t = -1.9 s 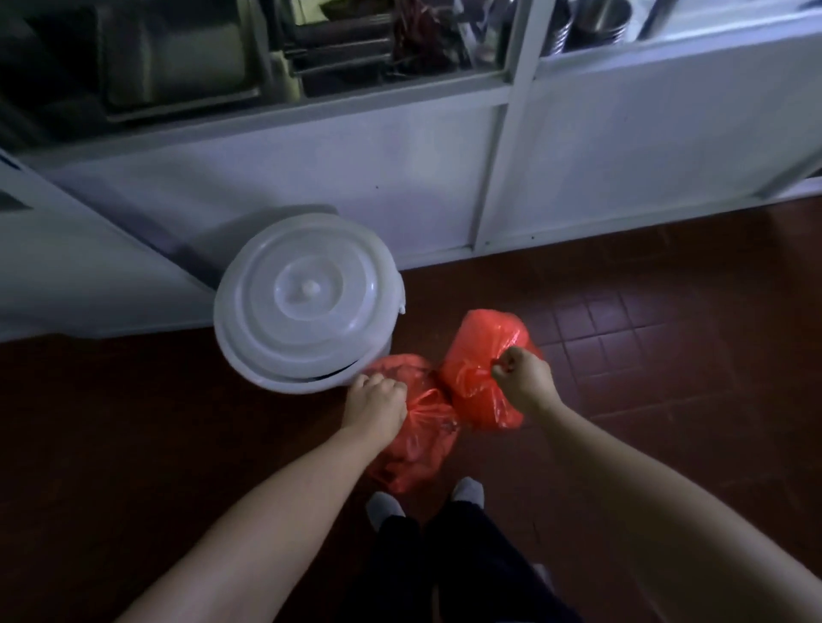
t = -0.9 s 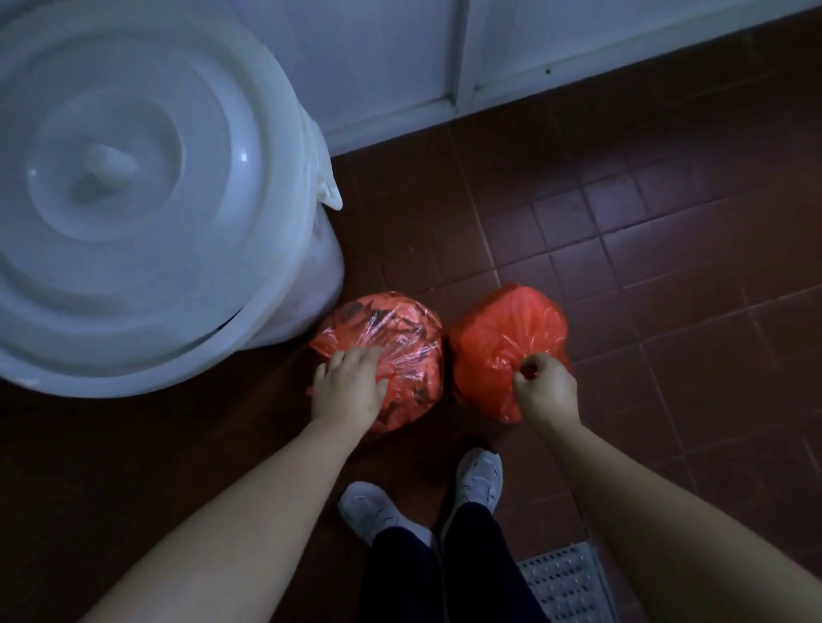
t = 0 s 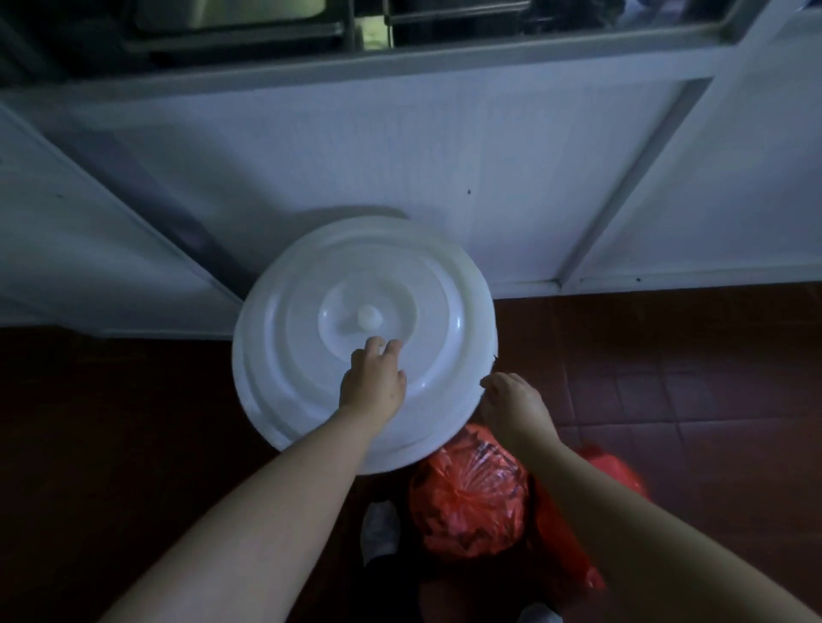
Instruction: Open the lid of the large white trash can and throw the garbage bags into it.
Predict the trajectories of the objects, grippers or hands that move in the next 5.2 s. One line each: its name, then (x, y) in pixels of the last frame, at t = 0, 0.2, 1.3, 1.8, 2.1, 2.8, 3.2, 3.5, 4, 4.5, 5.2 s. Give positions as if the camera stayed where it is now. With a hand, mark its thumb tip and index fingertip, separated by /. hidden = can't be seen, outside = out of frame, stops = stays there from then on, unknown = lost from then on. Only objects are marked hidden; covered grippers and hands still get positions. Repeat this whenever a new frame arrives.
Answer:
red garbage bag with dark mottled contents: (469, 495) (469, 495) (469, 495) (469, 495) (469, 495) (472, 494) (527, 505) (575, 444) (466, 310) (351, 354) hidden
round white trash can lid: (367, 328) (367, 328) (357, 347) (321, 433) (295, 420) (301, 414) (271, 429) (227, 419) (99, 400) (47, 431) (271, 411)
left hand: (399, 370)/(396, 344) (373, 340)/(376, 316) (357, 342)/(366, 334) (323, 425)/(322, 409) (294, 422)/(295, 400) (306, 419)/(308, 394) (283, 426)/(285, 403) (245, 409)/(246, 386) (120, 378)/(127, 360) (63, 417)/(69, 402) (289, 410)/(288, 390)
right hand: (487, 397)/(481, 383) (455, 377)/(452, 362) (534, 395)/(534, 395) (536, 500)/(536, 493) (448, 523)/(453, 497) (501, 493)/(496, 514) (592, 455)/(581, 483) (669, 362)/(665, 410) (538, 138)/(536, 196) (349, 280)/(352, 269) (542, 440)/(533, 445)

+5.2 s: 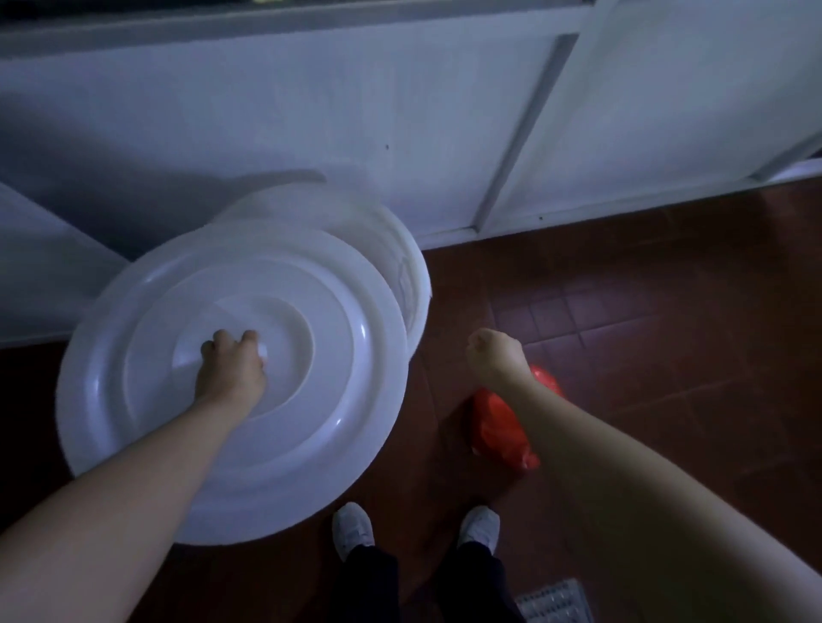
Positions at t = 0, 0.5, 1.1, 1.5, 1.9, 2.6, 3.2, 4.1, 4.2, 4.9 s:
plain red garbage bag: (511, 421) (511, 421) (531, 413) (534, 413) (562, 391) (446, 164) (288, 292) hidden hidden hidden
round white trash can lid: (235, 370) (363, 351) (398, 332) (399, 334) (368, 332) (107, 314) (25, 351) (278, 301) (285, 298) (304, 288)
left hand: (252, 366)/(247, 349) (371, 358)/(367, 338) (399, 337)/(399, 318) (400, 337)/(398, 319) (378, 331)/(379, 307) (141, 301)/(133, 283) (47, 338)/(31, 324) (289, 293)/(283, 282) (295, 293)/(290, 283) (313, 290)/(306, 277)
right hand: (475, 349)/(468, 355) (570, 442)/(570, 435) (562, 434)/(569, 421) (566, 422)/(564, 435) (597, 353)/(588, 367) (510, 60)/(498, 91) (308, 191)/(310, 176) (408, 262)/(398, 260) (408, 268)/(399, 264) (412, 273)/(404, 270)

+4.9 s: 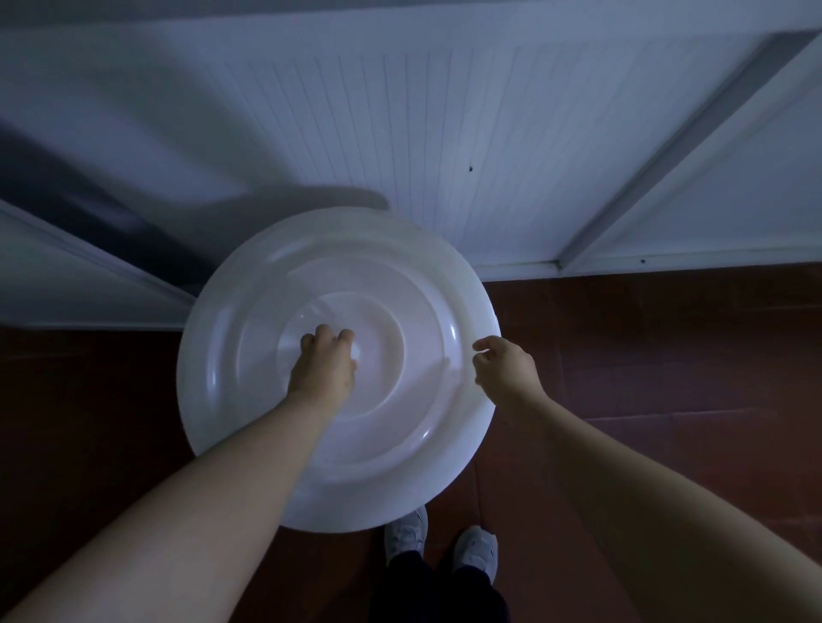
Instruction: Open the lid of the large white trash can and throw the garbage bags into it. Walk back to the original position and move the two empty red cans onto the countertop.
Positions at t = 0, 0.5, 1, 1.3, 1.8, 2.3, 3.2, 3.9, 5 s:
round white trash can lid: (339, 361) (365, 331) (365, 331) hidden hidden hidden hidden hidden hidden
left hand: (351, 360)/(346, 338) (499, 347)/(489, 325) outside outside unknown
right hand: (486, 359)/(474, 348) (697, 392)/(668, 408) outside unknown

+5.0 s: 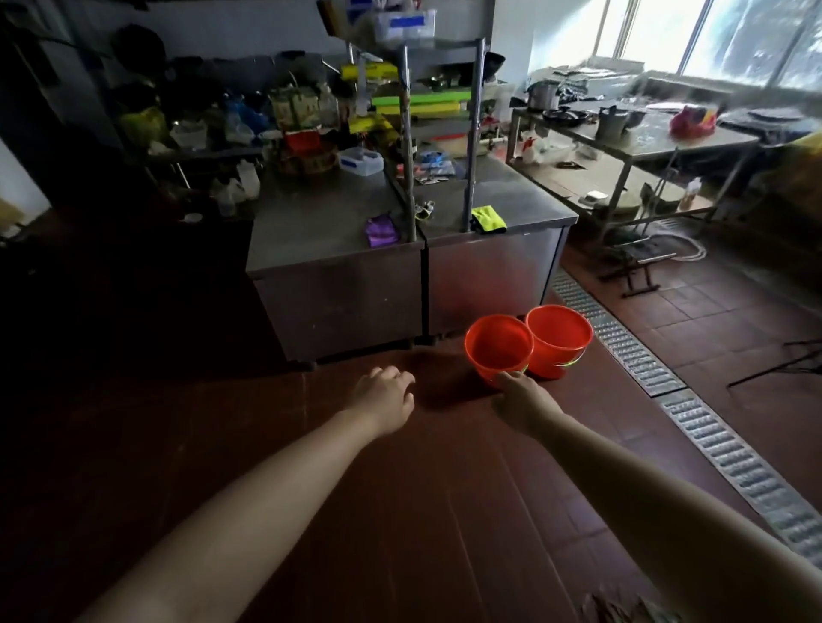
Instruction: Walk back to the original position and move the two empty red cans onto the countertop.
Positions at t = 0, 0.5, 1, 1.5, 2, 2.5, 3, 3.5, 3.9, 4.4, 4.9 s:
red plastic bucket: (498, 349) (498, 349) (498, 349) (498, 349) (498, 349) (498, 349) (496, 347) (506, 317) (528, 249) (557, 197) (562, 160)
left hand: (412, 394)/(412, 380) (467, 293)/(468, 289) (510, 260)/(508, 258) (503, 264)/(500, 264) (500, 311)/(495, 311) (512, 368)/(506, 360) (502, 369)/(502, 366) (502, 322)/(506, 324) (520, 246)/(523, 250) (546, 193)/(553, 191) (557, 158)/(562, 156)
right hand: (498, 399)/(489, 376) (534, 298)/(531, 291) (565, 271)/(555, 265) (548, 268)/(540, 267) (534, 313)/(526, 311) (532, 356)/(523, 356) (522, 345)/(523, 351) (530, 312)/(531, 315) (558, 254)/(553, 248) (584, 192)/(578, 187) (591, 159)/(583, 155)

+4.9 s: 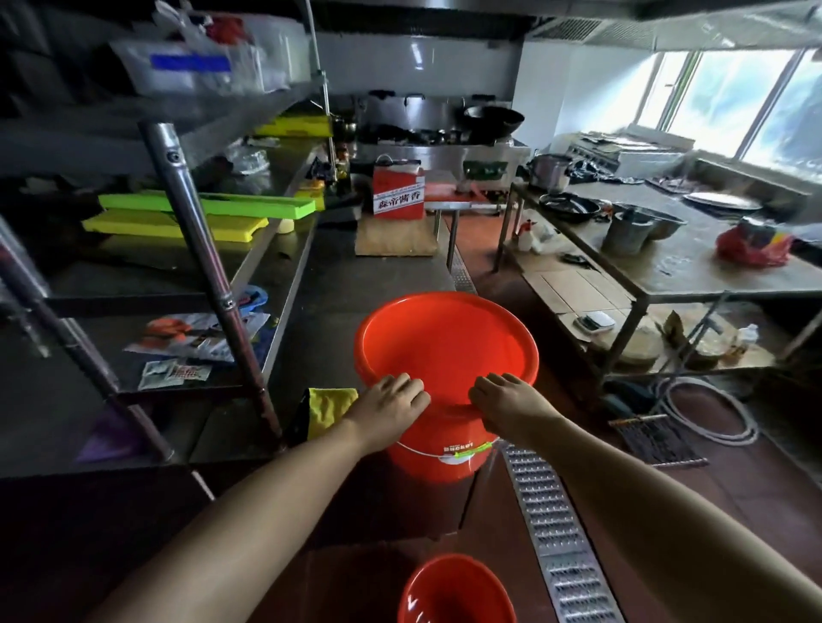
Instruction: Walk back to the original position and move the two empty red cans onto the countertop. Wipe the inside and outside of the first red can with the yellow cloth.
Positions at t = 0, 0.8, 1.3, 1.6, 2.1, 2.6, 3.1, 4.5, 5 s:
red plastic bucket: (446, 379) (429, 333) stops
yellow cloth with black trim: (327, 411) (327, 411) (327, 411) (327, 411) (330, 423) (333, 452) (377, 465) (461, 379) (469, 385)
left hand: (400, 409)/(417, 399) (388, 364)/(408, 353) (344, 405)/(357, 377) (330, 456)/(333, 432) (324, 441)/(327, 441) (327, 475)/(334, 465) (347, 453)/(344, 417) (421, 366)/(406, 366) (413, 369)/(408, 364)
right hand: (490, 419)/(477, 399) (444, 384)/(430, 358) (388, 405)/(391, 405) (370, 427)/(374, 429) (359, 458)/(363, 455) (343, 441)/(349, 451) (380, 465)/(377, 454) (476, 343)/(469, 326) (423, 382)/(427, 357)

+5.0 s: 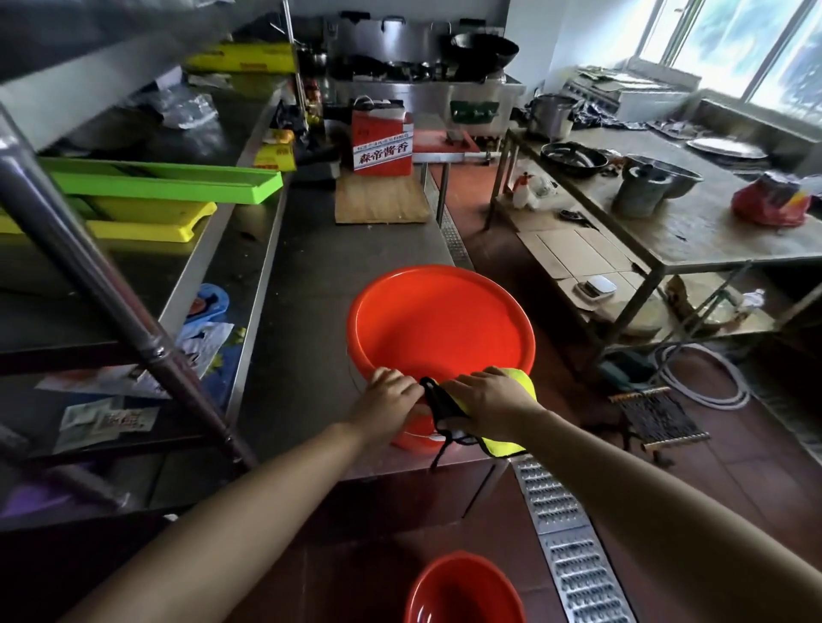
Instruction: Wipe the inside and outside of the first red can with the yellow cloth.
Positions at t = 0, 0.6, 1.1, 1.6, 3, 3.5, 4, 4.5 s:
red plastic bucket: (441, 349) (447, 361) (451, 363) stops
yellow cloth with black trim: (491, 410) (513, 415) (519, 413) (526, 419) (524, 423) (523, 418) (529, 414) (530, 402)
left hand: (426, 404)/(418, 396) (451, 426)/(442, 410) (439, 432)/(432, 407) (423, 424)/(416, 406) (462, 436)/(451, 417) (450, 441)/(440, 416) (430, 434)/(426, 406) (406, 416)/(405, 393)
right hand: (440, 426)/(442, 385) (465, 429)/(474, 403) (488, 427)/(491, 398) (492, 442)/(488, 397) (484, 448)/(490, 404) (499, 437)/(500, 406) (494, 444)/(495, 400) (509, 425)/(504, 393)

